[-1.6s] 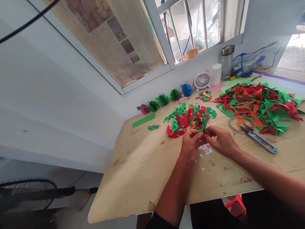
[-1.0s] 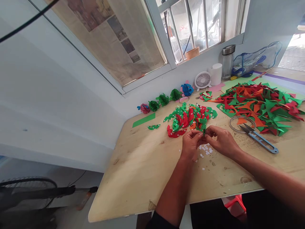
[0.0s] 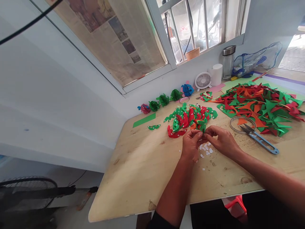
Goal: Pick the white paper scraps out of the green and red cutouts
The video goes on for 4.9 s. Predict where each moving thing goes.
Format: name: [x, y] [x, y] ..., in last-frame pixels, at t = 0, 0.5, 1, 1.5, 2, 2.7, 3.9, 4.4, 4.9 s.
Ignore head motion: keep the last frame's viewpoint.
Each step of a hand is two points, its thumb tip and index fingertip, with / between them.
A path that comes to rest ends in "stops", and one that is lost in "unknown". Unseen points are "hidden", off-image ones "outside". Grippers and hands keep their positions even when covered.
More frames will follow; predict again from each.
green layered paper cutout: [202, 126] [203, 126] [202, 125] [200, 126] [201, 127] [202, 127] [205, 125] [204, 127] [200, 132]
left hand: [203, 132]/[200, 134] [204, 132]/[201, 134] [203, 132]/[200, 133] [201, 131]/[198, 132] [202, 132]/[200, 133] [202, 131]/[204, 134] [206, 135]/[206, 130] [203, 135]/[203, 133] [201, 131]/[198, 129]
right hand: [206, 135]/[207, 138] [207, 135]/[207, 138] [206, 136]/[207, 138] [209, 130]/[209, 131] [210, 125]/[207, 129] [206, 131]/[208, 132] [205, 130]/[206, 133] [205, 133]/[207, 134] [203, 139]/[203, 139]

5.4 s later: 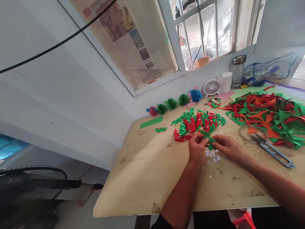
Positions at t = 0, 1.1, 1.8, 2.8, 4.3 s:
green layered paper cutout: [209, 139] [209, 142] [209, 142] [211, 136] [212, 132]
small green paper cutout with white dots: hidden [182, 129] [182, 129] [183, 130] [206, 139]
left hand: [210, 138]/[207, 140] [211, 139]/[209, 139] [208, 138]/[207, 137] [184, 135]/[184, 133] [211, 144]/[209, 142]
right hand: [210, 144]/[211, 146] [210, 144]/[210, 148] [211, 145]/[212, 149] [214, 140]/[215, 144] [216, 134]/[213, 134]

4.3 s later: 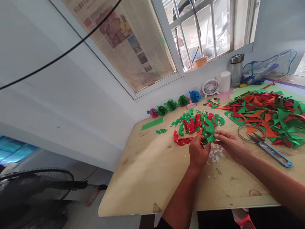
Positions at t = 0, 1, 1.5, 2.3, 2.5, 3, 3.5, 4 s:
green layered paper cutout: [210, 132] [207, 137] [208, 136] [206, 139] stops
small green paper cutout with white dots: [204, 139] [203, 143] [198, 143] hidden hidden hidden hidden hidden
left hand: [210, 145]/[208, 142] [205, 138]/[204, 140] [195, 138]/[195, 138] [203, 136]/[202, 139] stops
right hand: [213, 134]/[210, 135] [210, 138]/[209, 141] [210, 138]/[210, 140] [207, 141]/[208, 144] stops

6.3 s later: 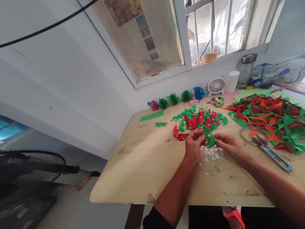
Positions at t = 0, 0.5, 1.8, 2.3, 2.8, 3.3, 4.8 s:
left hand: [207, 135]/[204, 134] [206, 135]/[204, 134] [206, 134]/[204, 133] [205, 134]/[203, 133] [204, 133]/[202, 132] [208, 135]/[207, 134] [212, 140]/[211, 134]
right hand: [210, 141]/[209, 143] [211, 140]/[209, 144] [210, 140]/[209, 144] [211, 140]/[211, 144] [212, 137]/[209, 142] [214, 134]/[210, 140] [214, 138]/[213, 140]

